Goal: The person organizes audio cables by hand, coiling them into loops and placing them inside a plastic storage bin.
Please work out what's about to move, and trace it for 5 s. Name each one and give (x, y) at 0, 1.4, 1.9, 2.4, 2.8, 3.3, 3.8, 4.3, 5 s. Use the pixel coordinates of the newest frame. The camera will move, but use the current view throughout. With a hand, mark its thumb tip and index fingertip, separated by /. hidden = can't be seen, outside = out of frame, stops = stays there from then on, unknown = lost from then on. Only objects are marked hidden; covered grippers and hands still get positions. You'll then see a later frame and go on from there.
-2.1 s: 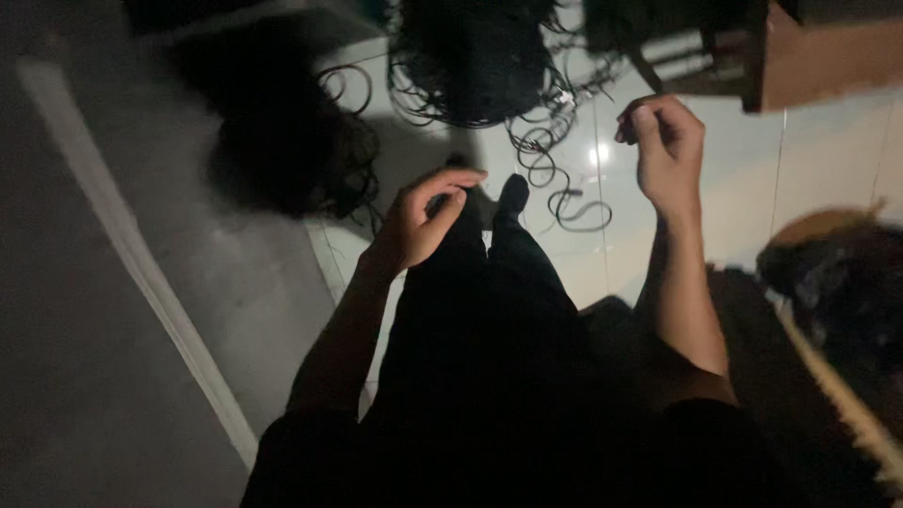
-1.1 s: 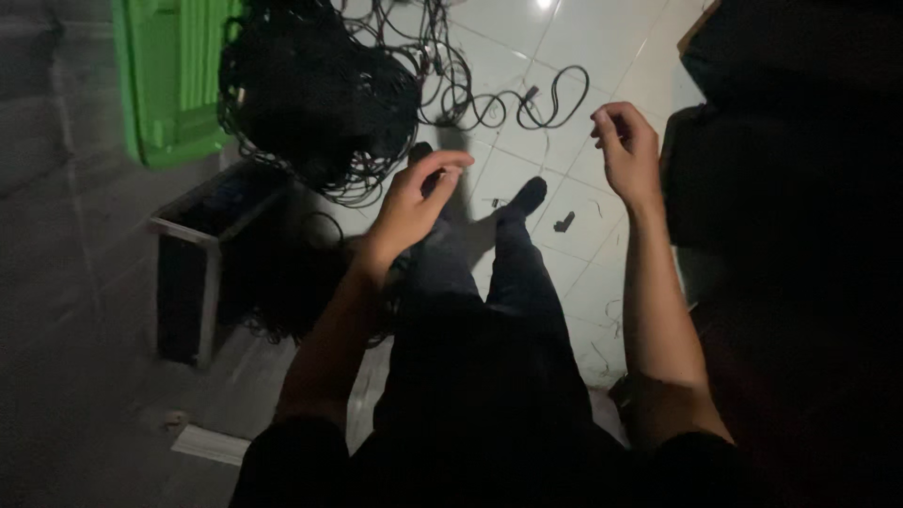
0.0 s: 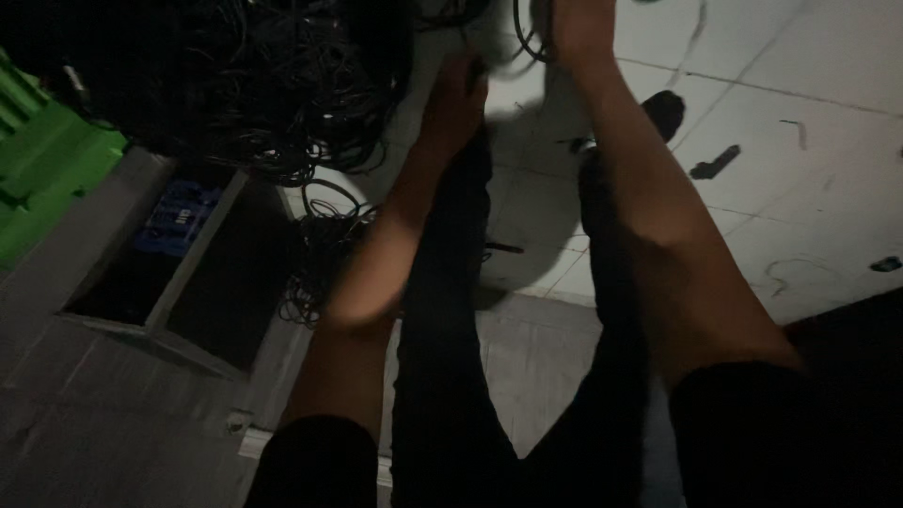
black power cable: (528, 34) outside (781, 112) (681, 225) (520, 275) (779, 121) outside outside hidden
left hand: (485, 77)/(480, 51) (641, 478)/(650, 414) unknown

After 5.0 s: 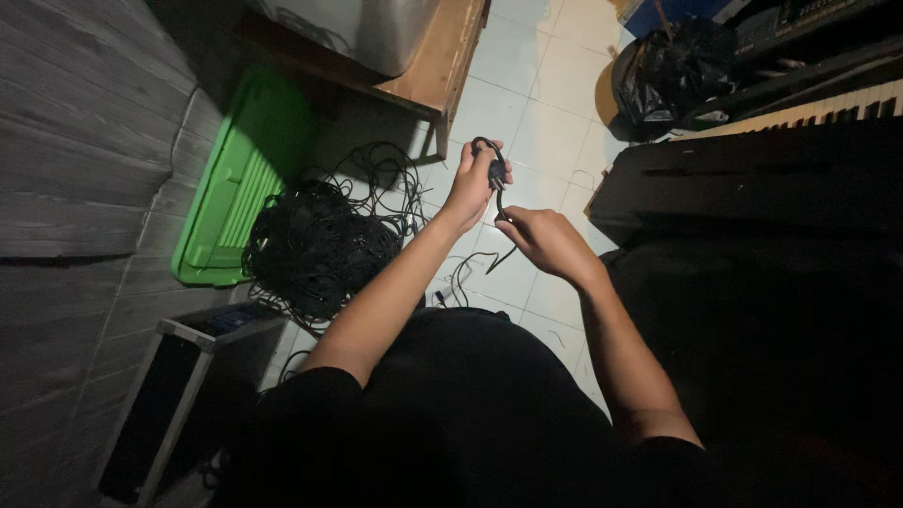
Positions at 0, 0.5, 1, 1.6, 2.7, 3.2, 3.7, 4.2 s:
black power cable: (497, 183) (509, 233) (514, 220) (517, 234) (453, 155) (455, 152) (453, 185) (454, 184)
left hand: (490, 148)/(497, 147) (524, 183)/(541, 193) (517, 245)/(527, 235) (518, 253)/(517, 249) (424, 135)/(430, 138) (434, 175)/(441, 166) (445, 183)/(456, 186) (420, 155)/(428, 165)
right hand: (498, 228)/(508, 228) (517, 235)/(524, 203) (526, 239)/(540, 205) (524, 186)/(534, 195) (512, 201)/(514, 208) (542, 190)/(542, 194) (526, 191)/(523, 188) (475, 225)/(475, 227)

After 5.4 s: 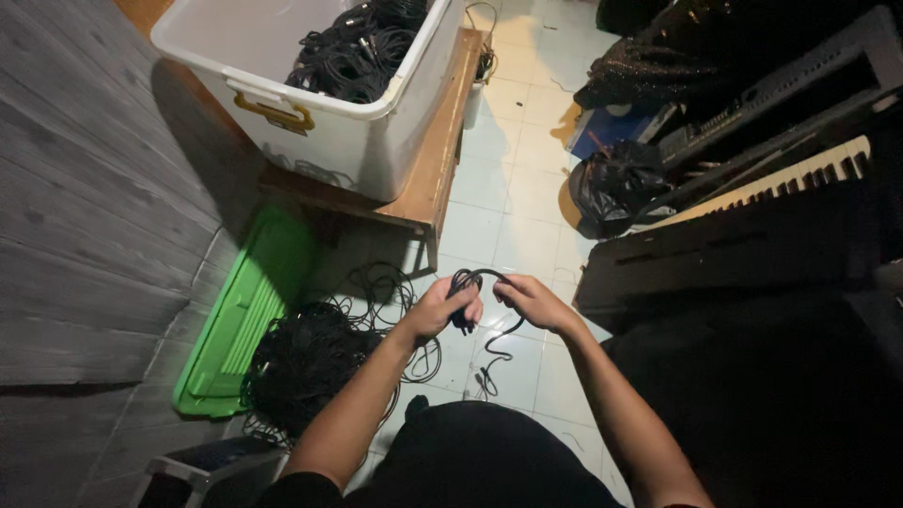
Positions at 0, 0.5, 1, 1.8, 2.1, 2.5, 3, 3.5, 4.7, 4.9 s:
black power cable: (468, 296) (475, 302) (467, 290) (466, 288) (447, 274) (434, 265) (467, 297) (407, 246) (436, 266) (488, 313)
left hand: (477, 291)/(475, 305) (474, 289)/(475, 300) (472, 290)/(467, 298) (451, 259)/(447, 279) (428, 246)/(434, 260) (447, 261)/(446, 272) (469, 299)/(469, 306) (404, 222)/(409, 228) (450, 262)/(446, 263) (490, 298)/(489, 311)
right hand: (500, 287)/(501, 298) (487, 303)/(479, 301) (489, 292)/(481, 293) (485, 294)/(484, 304) (479, 305)/(481, 317) (470, 329)/(471, 327) (513, 278)/(515, 290) (455, 326)/(459, 328) (476, 338)/(480, 336) (507, 315)/(512, 312)

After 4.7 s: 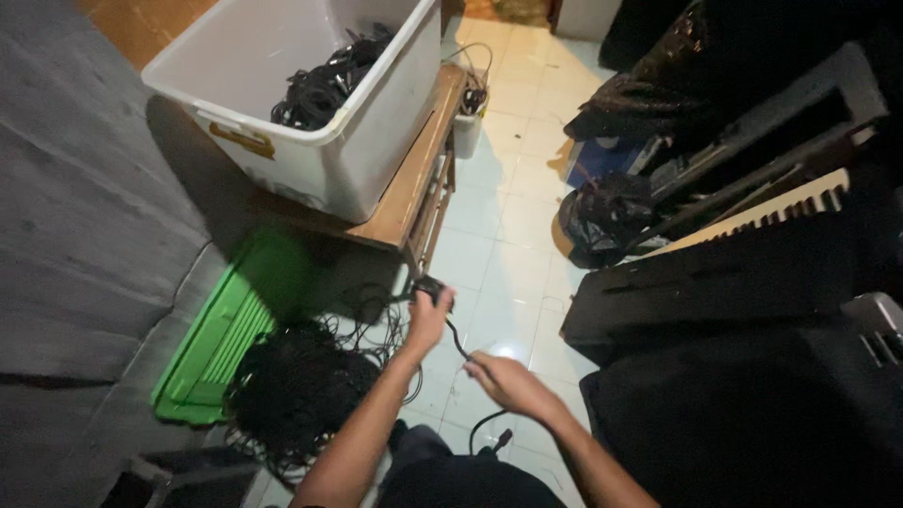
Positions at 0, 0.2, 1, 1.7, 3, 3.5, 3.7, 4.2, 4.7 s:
black power cable: (433, 296) (482, 343) (446, 288) (438, 303) (486, 326) (529, 251) (568, 240) (603, 234) (634, 204)
left hand: (449, 293)/(445, 294) (486, 329)/(486, 342) (436, 267)/(450, 269) (458, 299)/(449, 304) (488, 345)/(486, 344) (540, 244)/(539, 247) (580, 236)/(577, 240) (607, 226)/(608, 237) (634, 213)/(635, 216)
right hand: (468, 368)/(473, 366) (498, 345)/(504, 343) (489, 357)/(488, 354) (509, 373)/(511, 367) (540, 287)/(537, 290) (552, 301)/(547, 288) (589, 319)/(585, 299) (632, 305)/(623, 288) (638, 188)/(656, 191)

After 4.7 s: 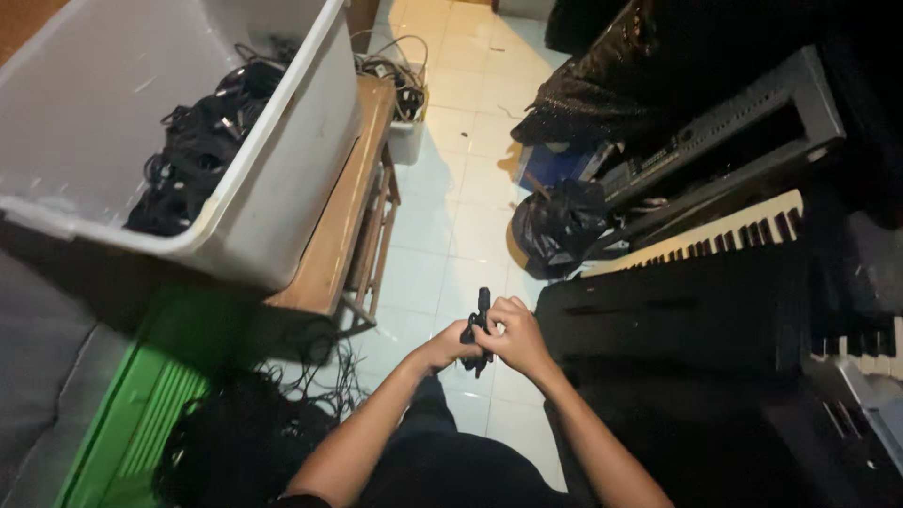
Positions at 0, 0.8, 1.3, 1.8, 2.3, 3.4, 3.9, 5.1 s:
black power cable: (477, 339) (473, 164) (456, 105) (395, 23) outside hidden hidden hidden
left hand: (482, 343)/(487, 339) (475, 172)/(482, 172) (453, 101)/(453, 101) (403, 26)/(375, 21) outside (389, 84)/(365, 89) (460, 258)/(441, 274) outside
right hand: (474, 330)/(494, 332) (474, 158)/(471, 156) (450, 96)/(452, 95) (392, 14)/(388, 13) outside (370, 61)/(364, 66) (417, 247)/(419, 256) (294, 443)/(298, 454)

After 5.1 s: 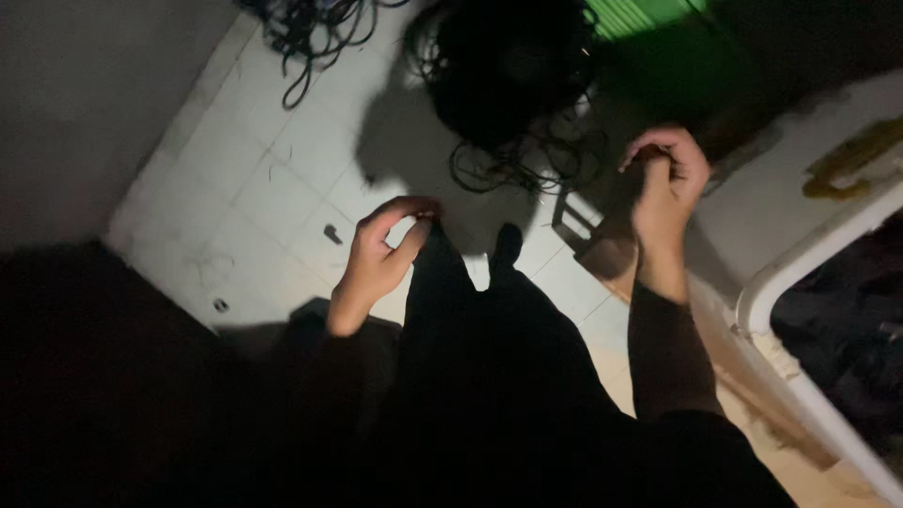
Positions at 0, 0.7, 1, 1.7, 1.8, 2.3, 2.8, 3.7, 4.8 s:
black audio cable: (487, 167) (487, 167) (487, 167) (487, 167) (487, 167) (487, 167) (597, 134) (580, 106) (627, 196)
left hand: (426, 224)/(434, 206) (472, 131)/(494, 130) (484, 105)/(504, 108) (489, 126)/(497, 136) (492, 125)/(498, 133) (524, 124)/(524, 128) (516, 121)/(517, 125) (517, 135)/(497, 114) (686, 101)/(647, 103)
right hand: (658, 147)/(642, 148) (608, 279)/(600, 269) (571, 306)/(568, 294) (508, 263)/(509, 252) (509, 246)/(513, 238) (557, 179)/(556, 183) (555, 172)/(555, 176) (539, 115)/(551, 113) (567, 190)/(553, 200)

